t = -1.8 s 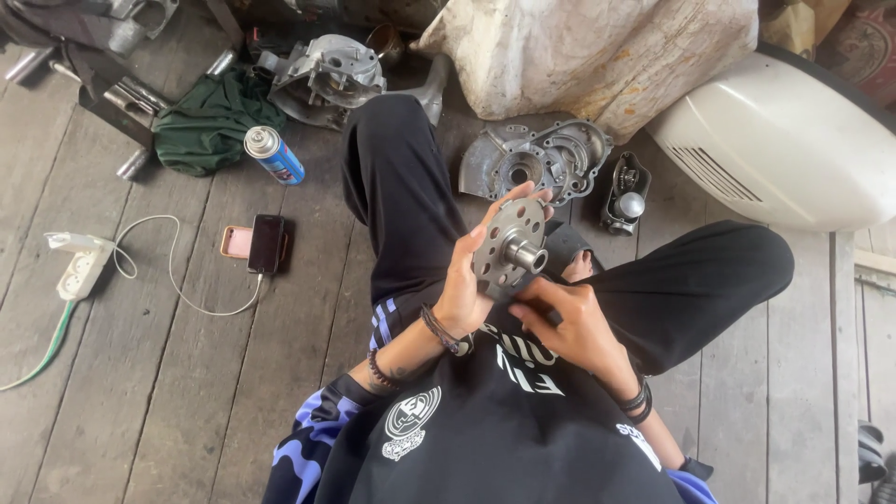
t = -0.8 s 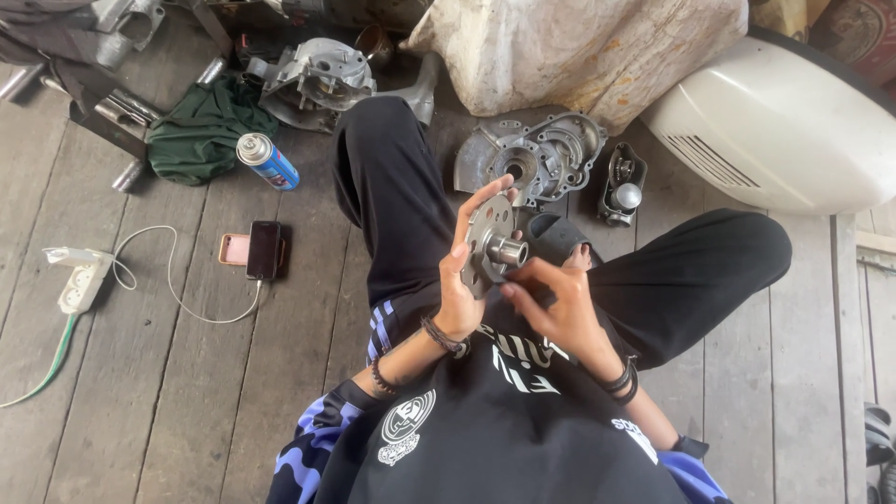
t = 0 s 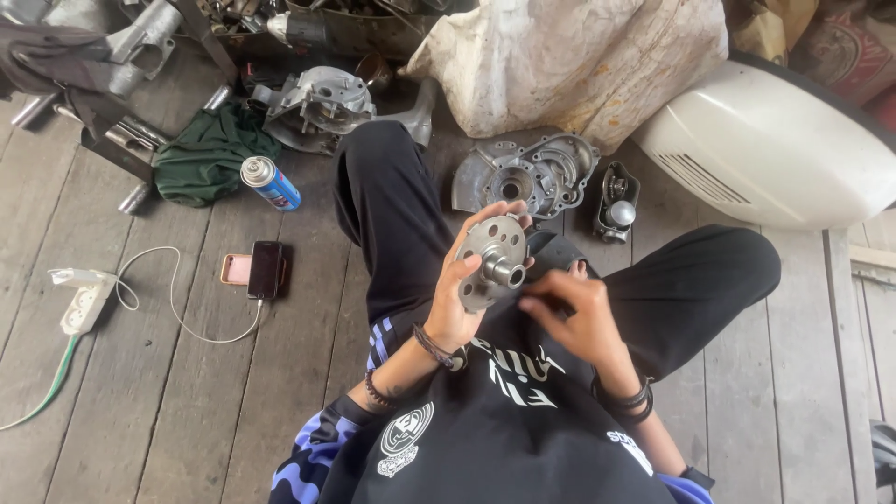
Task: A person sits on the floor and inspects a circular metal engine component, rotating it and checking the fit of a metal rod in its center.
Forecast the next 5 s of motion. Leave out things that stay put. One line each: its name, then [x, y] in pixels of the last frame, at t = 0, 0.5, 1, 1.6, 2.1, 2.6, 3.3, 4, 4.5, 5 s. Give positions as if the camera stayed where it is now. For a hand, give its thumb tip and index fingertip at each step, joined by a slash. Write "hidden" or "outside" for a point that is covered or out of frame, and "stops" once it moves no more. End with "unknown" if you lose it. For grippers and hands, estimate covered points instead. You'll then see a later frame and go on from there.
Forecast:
perforated metal disc with central hub: [493, 262] [494, 263] [496, 264] [502, 270] [495, 267] [497, 270] [505, 276] [509, 280] stops
dark gray long-handled brush: [538, 295] [525, 302] [528, 302] [533, 310] [586, 265] [553, 266] [558, 269] [548, 290] stops
left hand: [477, 256]/[506, 204] [479, 255]/[508, 203] [485, 255]/[511, 204] [491, 267]/[525, 212] [479, 269]/[513, 210] [485, 274]/[523, 219] [494, 278]/[536, 227] [497, 284]/[543, 233] stops
right hand: [522, 300]/[525, 292] [510, 309]/[516, 298] [510, 310]/[514, 302] [515, 315]/[522, 304] [590, 269]/[590, 267] [554, 267]/[558, 267] [557, 270]/[562, 272] [545, 293]/[552, 290] stops

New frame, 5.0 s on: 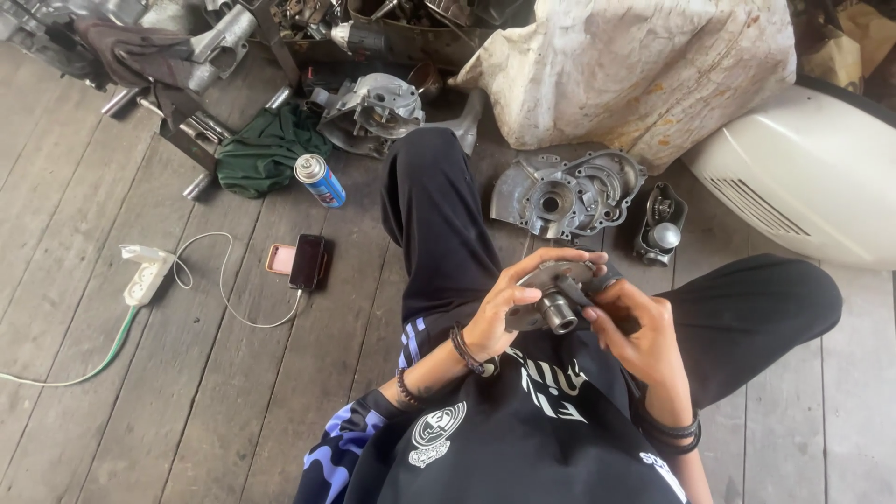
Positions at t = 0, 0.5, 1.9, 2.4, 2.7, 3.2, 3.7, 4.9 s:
perforated metal disc with central hub: [552, 295] [554, 288] [638, 69] [641, 95] [655, 81] [653, 93] [652, 97] [665, 73]
dark gray long-handled brush: [588, 305] [607, 280] [774, 104] [727, 93] [738, 98] [732, 102] [755, 98] [726, 108]
left hand: [541, 295]/[593, 250] [545, 287]/[594, 240] [635, 25]/[666, 24] [636, 48]/[675, 61] [656, 29]/[684, 52] [655, 33]/[675, 66] [635, 51]/[650, 74] [668, 11]/[685, 46]
right hand: [588, 311]/[588, 311] [606, 280]/[611, 268] [787, 97]/[747, 88] [717, 83]/[698, 83] [727, 87]/[710, 96] [720, 96]/[705, 100] [745, 92]/[738, 95] [715, 101]/[713, 109]

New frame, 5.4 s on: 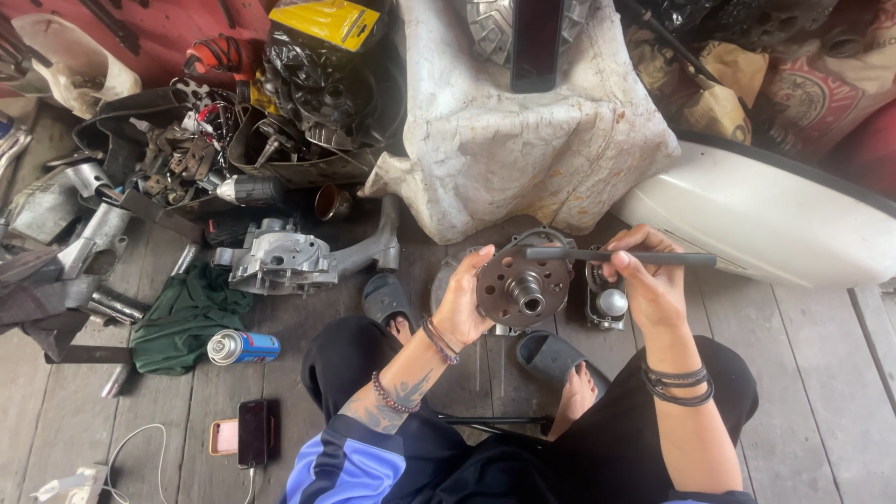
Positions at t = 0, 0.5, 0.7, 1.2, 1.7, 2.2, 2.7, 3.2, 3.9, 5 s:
perforated metal disc with central hub: [522, 286] [521, 291] [520, 291] [515, 285] [509, 276] [516, 282] [518, 259] [462, 253] [462, 254] [464, 261]
dark gray long-handled brush: [620, 256] [605, 271] [609, 266] [653, 245] [598, 258] [529, 229] [557, 257] [524, 279] [520, 286] [497, 322]
left hand: [487, 243]/[514, 259] [495, 240]/[515, 262] [499, 233]/[520, 256] [492, 242]/[503, 258] [492, 231]/[496, 245] [502, 235]/[493, 247] [509, 251]/[545, 256] [459, 220]/[503, 217] [434, 223]/[482, 211] [436, 221]/[484, 202]
right hand: [612, 253]/[612, 253] [595, 269]/[598, 269] [602, 264]/[603, 264] [662, 229]/[646, 238] [603, 253]/[590, 253] [520, 284]/[522, 279] [528, 286]/[534, 284] [531, 296]/[524, 267] [521, 303]/[509, 281] [502, 332]/[484, 313]

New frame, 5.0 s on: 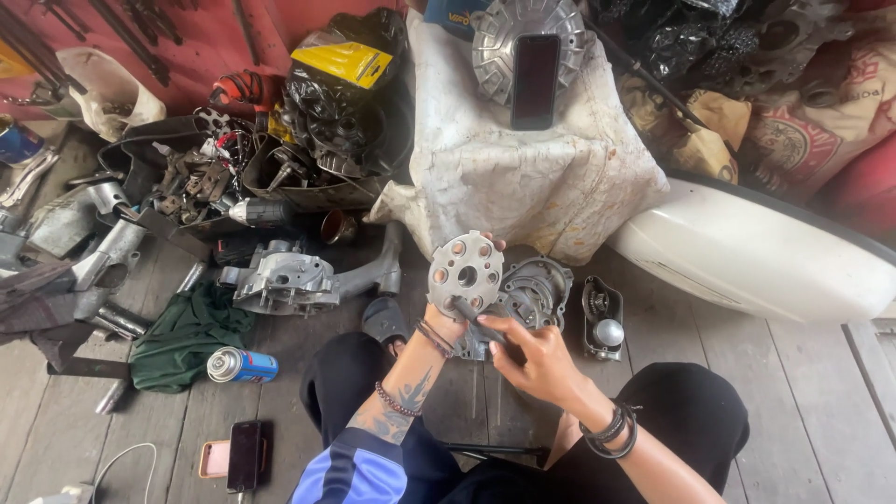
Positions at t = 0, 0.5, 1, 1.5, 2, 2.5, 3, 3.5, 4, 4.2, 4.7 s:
dark gray long-handled brush: [496, 333] [513, 305] [499, 324] [515, 302] [498, 323] [516, 304] [498, 322] [517, 302] [491, 325] [513, 301] [494, 327]
left hand: [440, 236]/[487, 221] [446, 243]/[488, 229] [450, 243]/[489, 230] [452, 243]/[492, 229] [449, 240]/[489, 227] [456, 241]/[490, 229] [451, 240]/[490, 227] [449, 246]/[491, 231] [451, 242]/[489, 229] [452, 243]/[491, 228] [461, 235]/[495, 222]
right hand: [500, 343]/[483, 323] [513, 320]/[498, 301] [501, 336]/[483, 317] [515, 316]/[500, 297] [501, 333]/[482, 314] [513, 316]/[499, 295] [500, 333]/[485, 318] [515, 312]/[498, 292] [499, 335]/[479, 318] [516, 313]/[500, 292] [498, 334]/[477, 317]

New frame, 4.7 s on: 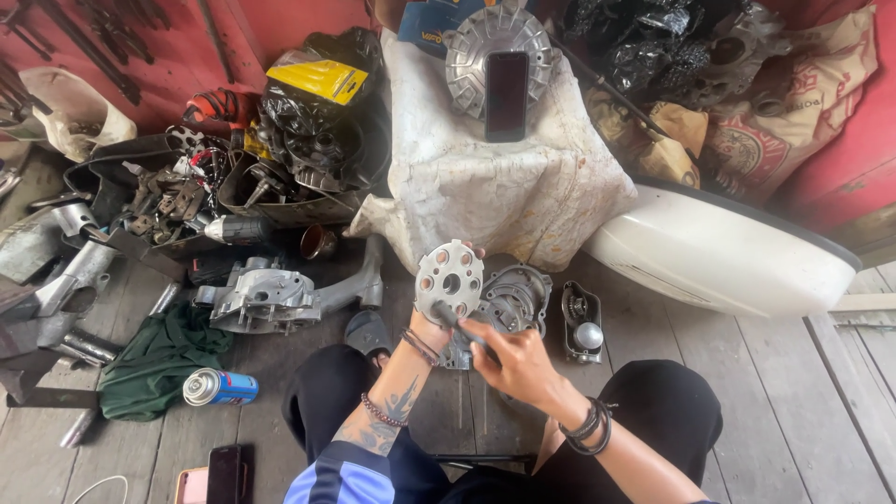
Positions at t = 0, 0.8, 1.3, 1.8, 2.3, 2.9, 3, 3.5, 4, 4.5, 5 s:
perforated metal disc with central hub: [449, 283] [451, 285] [455, 284] [454, 285] [459, 288] [461, 287] [462, 287] [469, 292] stops
left hand: [439, 250]/[471, 236] [445, 257]/[471, 246] [450, 256]/[471, 245] [454, 259]/[475, 252] [459, 259]/[482, 255] [466, 261]/[488, 256] [466, 258]/[487, 262] [468, 263]/[486, 261] [465, 264]/[485, 259] [479, 268]/[493, 268] [469, 265]/[486, 260]
right hand: [478, 345]/[458, 329] [477, 344]/[464, 320] [484, 335]/[468, 313] [478, 343]/[461, 322] [478, 349]/[456, 328] [477, 344]/[454, 325] [483, 340]/[467, 319] [479, 346]/[465, 320] [476, 349]/[463, 323] [479, 350]/[466, 328] [487, 335]/[475, 308]

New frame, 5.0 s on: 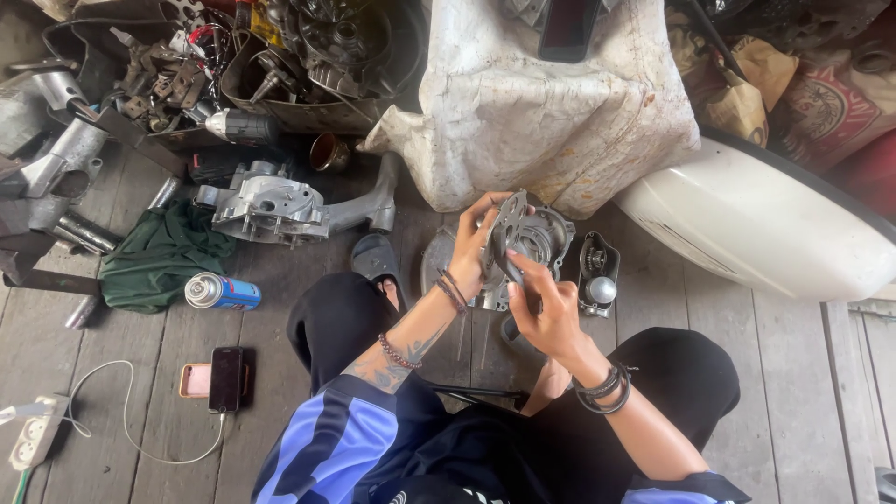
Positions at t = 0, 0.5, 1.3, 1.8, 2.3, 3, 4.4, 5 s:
dark gray long-handled brush: [515, 273] [513, 280] [512, 276] [499, 289] [512, 278] [501, 289] [505, 283] [497, 292]
left hand: [507, 204]/[526, 199] [504, 208]/[523, 195] [501, 206]/[523, 197] [496, 201]/[520, 194] [498, 201]/[520, 188] [492, 196]/[519, 187] stops
right hand: [516, 284]/[507, 253] [510, 292]/[507, 261] [509, 289]/[505, 259] [498, 300]/[491, 271] [508, 287]/[504, 259] [501, 300]/[494, 270] [503, 293]/[496, 265] [496, 300]/[489, 271]

